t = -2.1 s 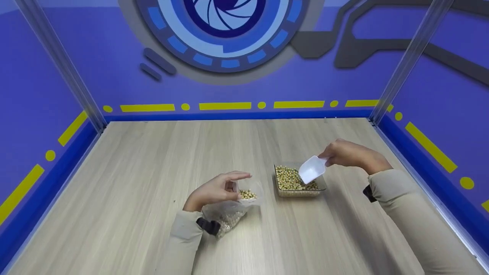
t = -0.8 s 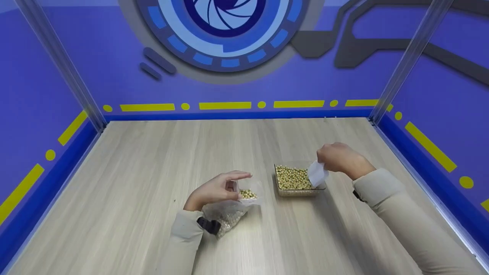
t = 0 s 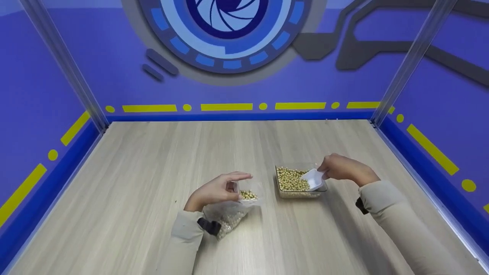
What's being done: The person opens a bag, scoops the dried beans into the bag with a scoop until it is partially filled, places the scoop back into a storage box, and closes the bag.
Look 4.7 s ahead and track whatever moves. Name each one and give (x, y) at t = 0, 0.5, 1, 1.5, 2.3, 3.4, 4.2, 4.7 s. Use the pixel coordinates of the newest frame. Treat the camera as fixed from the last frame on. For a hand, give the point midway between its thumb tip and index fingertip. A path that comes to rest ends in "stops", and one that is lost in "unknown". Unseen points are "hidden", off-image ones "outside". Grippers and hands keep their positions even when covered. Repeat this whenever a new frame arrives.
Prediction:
white plastic scoop: (313, 179) (311, 178) (308, 178) (305, 179) (301, 180) stops
right hand: (323, 178) (321, 178) (317, 179) (315, 179) (311, 181) (313, 183) (311, 179) (311, 177)

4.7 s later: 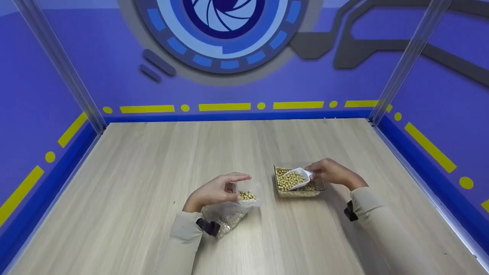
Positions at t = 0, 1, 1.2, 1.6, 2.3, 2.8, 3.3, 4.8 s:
white plastic scoop: (297, 179) (297, 178) (297, 177) (297, 175) (297, 172) (297, 169) (288, 171) (265, 182)
right hand: (310, 176) (309, 176) (309, 176) (309, 175) (309, 173) (309, 171) (302, 170) (281, 179)

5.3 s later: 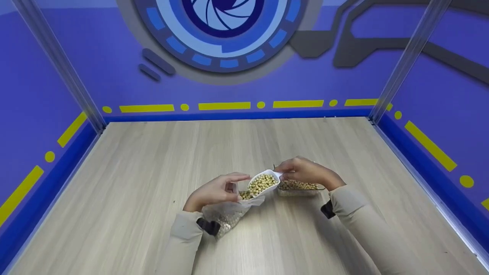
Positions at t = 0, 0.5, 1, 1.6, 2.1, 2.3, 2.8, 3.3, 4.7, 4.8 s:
white plastic scoop: (264, 182) (264, 182) (264, 181) (264, 182) (263, 182) (263, 182) (263, 182) (263, 177) (264, 170) (265, 170)
right hand: (280, 179) (279, 180) (279, 180) (279, 180) (278, 179) (278, 180) (277, 180) (278, 175) (279, 166) (281, 165)

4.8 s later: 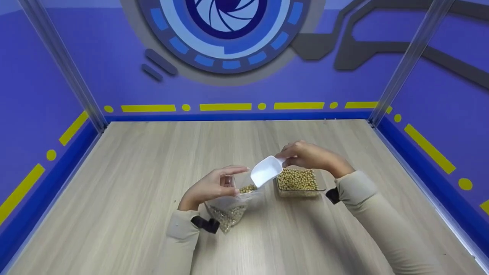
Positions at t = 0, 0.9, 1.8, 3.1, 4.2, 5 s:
white plastic scoop: (267, 170) (297, 166) (318, 170) (315, 174) (310, 174) (304, 175)
right hand: (282, 166) (311, 164) (329, 168) (325, 170) (320, 172) (315, 174)

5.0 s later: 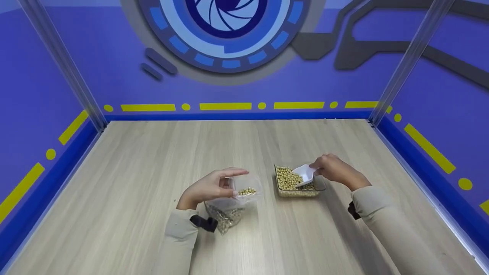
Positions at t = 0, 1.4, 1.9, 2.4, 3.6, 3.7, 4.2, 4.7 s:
white plastic scoop: (304, 174) (296, 176) stops
right hand: (315, 173) (307, 177) (308, 179) (306, 178) (307, 175) stops

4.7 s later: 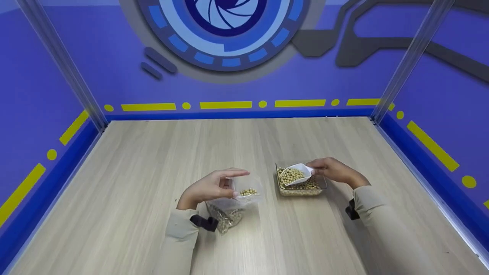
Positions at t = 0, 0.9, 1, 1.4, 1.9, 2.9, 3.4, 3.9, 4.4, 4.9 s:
white plastic scoop: (297, 174) (297, 174) (297, 174) (297, 172) (298, 169) (297, 166) (282, 168) (269, 176) stops
right hand: (310, 173) (310, 172) (310, 172) (309, 172) (310, 171) (311, 167) (295, 169) (284, 175) stops

